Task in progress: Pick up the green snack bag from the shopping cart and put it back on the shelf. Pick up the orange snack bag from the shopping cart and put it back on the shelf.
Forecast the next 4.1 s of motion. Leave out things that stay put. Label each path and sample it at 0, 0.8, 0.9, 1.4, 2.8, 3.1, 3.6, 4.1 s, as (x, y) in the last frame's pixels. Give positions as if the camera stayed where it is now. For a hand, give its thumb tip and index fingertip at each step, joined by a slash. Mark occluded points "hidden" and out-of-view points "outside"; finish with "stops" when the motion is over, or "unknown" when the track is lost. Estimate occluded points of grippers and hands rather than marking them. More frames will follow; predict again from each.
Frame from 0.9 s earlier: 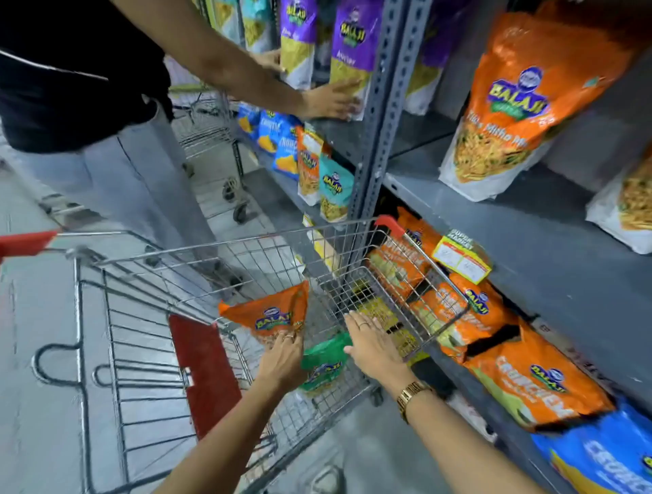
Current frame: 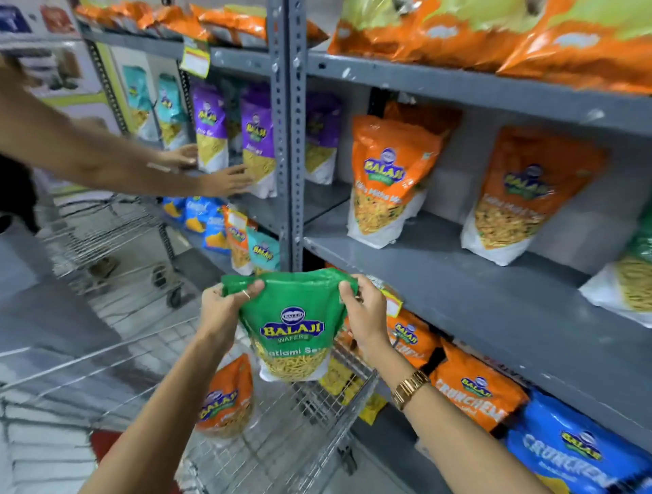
green Ratlami Sev snack bag: (292, 324) (615, 292) outside outside hidden hidden hidden hidden
orange Tikha Mitha Mix snack bag: (223, 400) (223, 400) (223, 400) (223, 400) (223, 400) (218, 400) (222, 402) (260, 327)
left hand: (265, 281)/(265, 279) (630, 201)/(635, 202) outside outside (208, 363)/(208, 354) (181, 397)/(183, 393) (170, 398)/(174, 397) (225, 286)/(221, 292)
right hand: (344, 278)/(343, 286) outside outside outside (271, 317)/(266, 319) (234, 362)/(229, 350) (254, 370)/(247, 361) (297, 275)/(298, 282)

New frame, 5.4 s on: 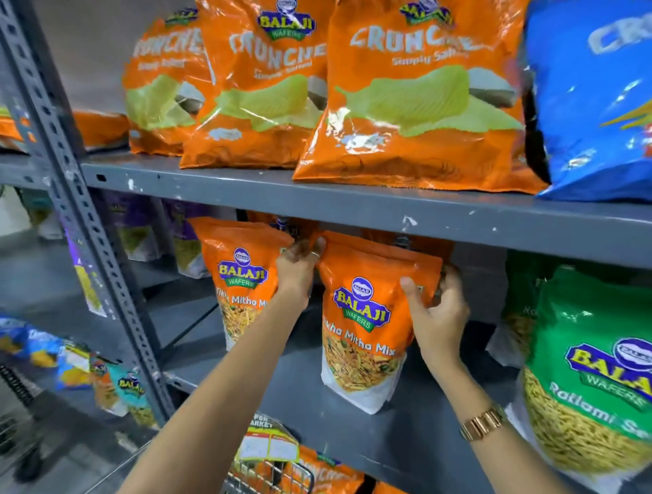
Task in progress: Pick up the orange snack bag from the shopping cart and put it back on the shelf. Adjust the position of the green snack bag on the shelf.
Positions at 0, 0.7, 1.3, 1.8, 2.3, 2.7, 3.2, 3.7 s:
green Ratlami Sev snack bag: (596, 372) (596, 372) (596, 372) (596, 372) (596, 372) (596, 372) (610, 377) (578, 369)
left hand: (321, 241)/(316, 242) (284, 316)/(224, 289) (279, 329)/(225, 294) (283, 340)/(216, 304) (324, 362)/(270, 308) (426, 391)/(373, 321) (636, 456)/(520, 359) outside/(540, 380)
right hand: (401, 284)/(420, 270) (364, 364)/(383, 334) (366, 370)/(377, 337) (366, 371)/(381, 330) (468, 388)/(472, 366) (651, 449)/(642, 427) outside outside

